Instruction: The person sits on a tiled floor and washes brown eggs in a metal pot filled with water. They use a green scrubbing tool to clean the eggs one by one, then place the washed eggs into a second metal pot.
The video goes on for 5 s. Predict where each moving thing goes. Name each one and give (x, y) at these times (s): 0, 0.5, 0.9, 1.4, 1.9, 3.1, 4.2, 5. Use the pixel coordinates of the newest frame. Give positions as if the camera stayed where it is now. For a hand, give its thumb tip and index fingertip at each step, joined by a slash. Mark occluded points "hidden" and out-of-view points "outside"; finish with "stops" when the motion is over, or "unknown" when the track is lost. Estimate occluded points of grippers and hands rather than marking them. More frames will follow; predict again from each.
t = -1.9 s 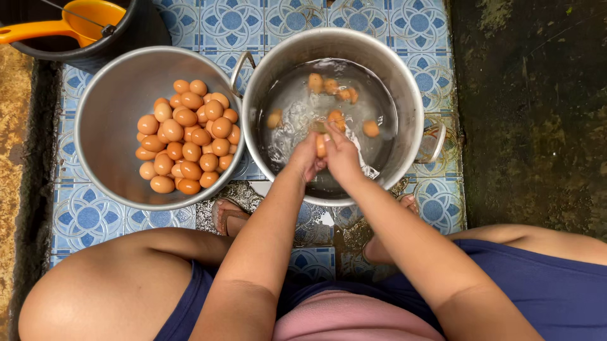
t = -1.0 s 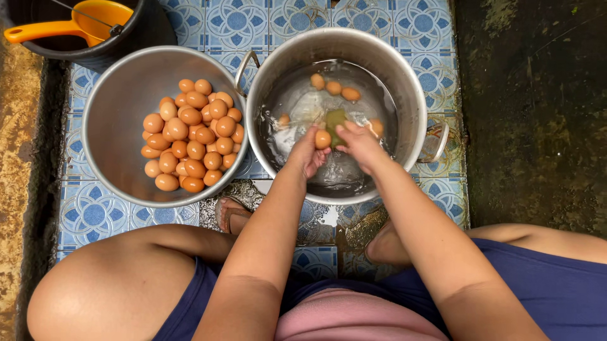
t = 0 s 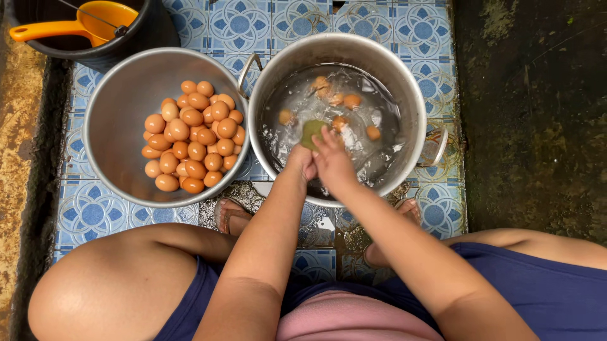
green scrubbing pad: (312, 133) (341, 161) (325, 129) (322, 135) (310, 182) (306, 174) (344, 136) (366, 129)
brown egg: (312, 135) (317, 136) (316, 138) (300, 123) (280, 105) (172, 87) stops
left hand: (317, 127)/(321, 129) (307, 127)/(320, 131) (311, 126)/(322, 133) (309, 128)/(317, 134) (276, 97)/(267, 93) (177, 84)/(161, 82) (300, 129)/(294, 124) (323, 118)/(316, 116)
right hand: (316, 154)/(313, 137) (351, 176)/(356, 183) (325, 146)/(324, 135) (317, 157)/(318, 145) (316, 179)/(322, 183) (315, 184)/(313, 170) (350, 135)/(353, 144) (370, 118)/(370, 119)

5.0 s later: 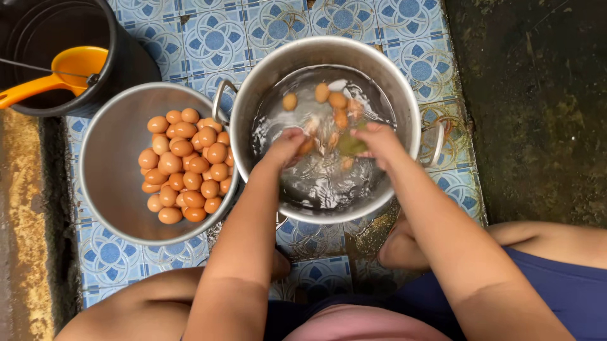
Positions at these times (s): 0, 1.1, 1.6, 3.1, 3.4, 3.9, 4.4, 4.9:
green scrubbing pad: (351, 143) (329, 159) (297, 154) (292, 157) (297, 155) (325, 173) (292, 158) (320, 161)
brown egg: (304, 146) (304, 154) hidden hidden hidden (305, 155) (301, 156) (297, 156)
left hand: (307, 135)/(301, 132) (296, 140)/(304, 149) (300, 143)/(308, 147) (304, 148)/(310, 147) (302, 151)/(310, 149) (296, 140)/(308, 142) (306, 146)/(311, 150) (282, 145)/(297, 153)
right hand: (352, 131)/(354, 131) (334, 166)/(334, 161) (304, 170)/(301, 161) (302, 175)/(292, 159) (301, 182)/(295, 165) (329, 171)/(331, 171) (303, 173)/(295, 155) (322, 175)/(319, 169)

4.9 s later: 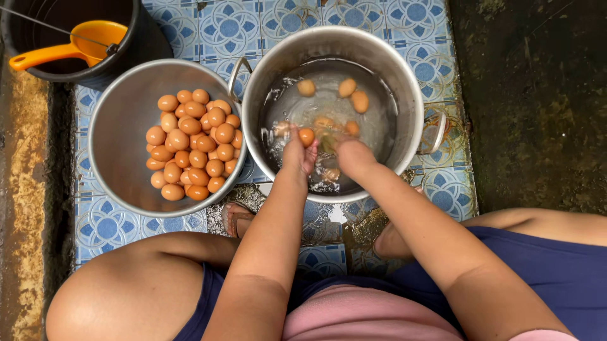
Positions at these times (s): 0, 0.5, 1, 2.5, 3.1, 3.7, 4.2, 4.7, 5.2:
green scrubbing pad: (328, 142) (314, 122) (310, 132) (329, 134) (298, 179) (298, 175) (297, 176) hidden hidden
brown egg: (305, 137) (314, 139) hidden (322, 141) (194, 136) hidden hidden hidden hidden
left hand: (292, 124)/(306, 135) (310, 124)/(309, 132) (297, 126)/(308, 135) (319, 129)/(321, 134) (209, 138)/(204, 134) (241, 143)/(225, 139) (236, 99)/(237, 103) (315, 156)/(310, 158) (319, 163)/(315, 160)
right hand: (330, 155)/(327, 150) (320, 136)/(319, 129) (316, 151)/(307, 143) (335, 141)/(333, 137) (304, 183)/(301, 178) (308, 180)/(304, 177) (304, 179)/(302, 179) (353, 136)/(355, 139) (348, 180)/(351, 174)

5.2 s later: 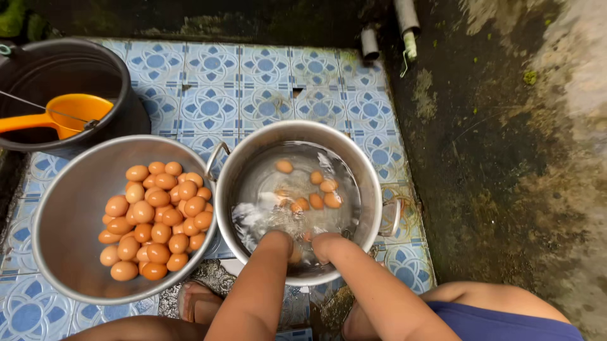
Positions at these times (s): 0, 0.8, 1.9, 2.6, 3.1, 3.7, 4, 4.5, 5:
green scrubbing pad: hidden (290, 208) (286, 214) (301, 215) (313, 213) (282, 215) (293, 213) (307, 213) (298, 236)
brown egg: (295, 254) (293, 220) hidden (283, 213) (278, 210) (282, 217) (285, 220) (285, 219) (277, 223)
left hand: (293, 239)/(289, 235) (290, 209)/(295, 216) (280, 208)/(284, 213) (274, 200)/(292, 209) (267, 201)/(281, 208) (277, 202)/(289, 209) (279, 208)/(290, 214) (279, 206)/(287, 213) (266, 212)/(276, 218)
right hand: (323, 259)/(326, 253) (303, 212)/(296, 206) (284, 239)/(279, 227) (305, 204)/(302, 202) (319, 211)/(318, 214) (283, 231)/(280, 228) (303, 214)/(298, 212) (312, 204)/(311, 201) (306, 243)/(307, 244)

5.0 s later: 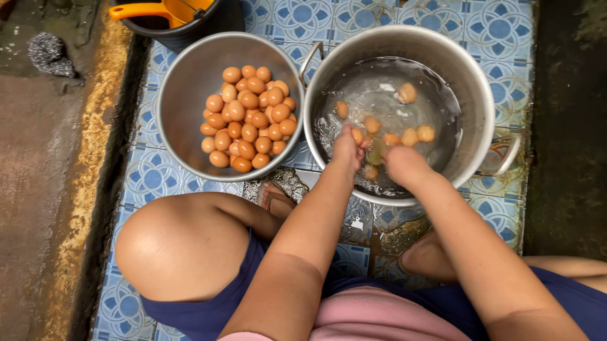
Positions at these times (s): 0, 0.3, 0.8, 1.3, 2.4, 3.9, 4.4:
green scrubbing pad: (377, 152) (383, 163) (369, 158) (341, 173) (343, 170) (362, 113) (388, 139)
brown egg: (356, 136) (366, 144) (334, 101) (213, 118) hidden hidden hidden
left hand: (347, 122)/(355, 131) (362, 128)/(364, 135) (342, 88)/(336, 89) (209, 111)/(197, 111) (216, 57)/(210, 56) (361, 108)/(375, 112) (357, 108)/(367, 117)
right hand: (384, 160)/(384, 163) (390, 153)/(385, 152) (377, 151)/(375, 154) (349, 179)/(350, 179) (353, 177)/(351, 173) (365, 134)/(360, 119) (389, 142)/(391, 140)

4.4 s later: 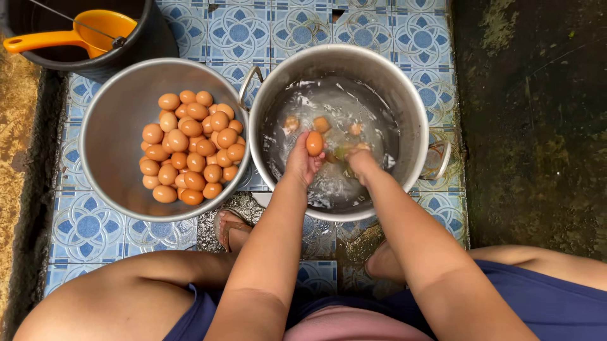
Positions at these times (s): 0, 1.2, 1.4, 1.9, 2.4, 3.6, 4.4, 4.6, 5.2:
green scrubbing pad: (341, 153) (336, 167) (316, 141) (312, 150) (336, 155) (320, 177) (304, 199) stops
brown egg: (314, 143) (311, 145) (317, 153) (304, 141) (315, 149) (307, 147) (190, 121) (162, 102) (176, 107)
left hand: (307, 129)/(318, 137) (302, 133)/(313, 140) (311, 131)/(321, 139) (292, 134)/(306, 139) (301, 140)/(308, 148) (300, 140)/(302, 148) (171, 107)/(195, 113) (152, 97)/(154, 99) (180, 106)/(171, 103)
right hand: (342, 156)/(345, 154) (343, 154)/(342, 153) (318, 157)/(319, 146) (318, 164)/(309, 151) (342, 142)/(343, 141) (317, 172)/(317, 169) (311, 201)/(313, 200) (312, 202)/(314, 202) (312, 206)/(310, 198)

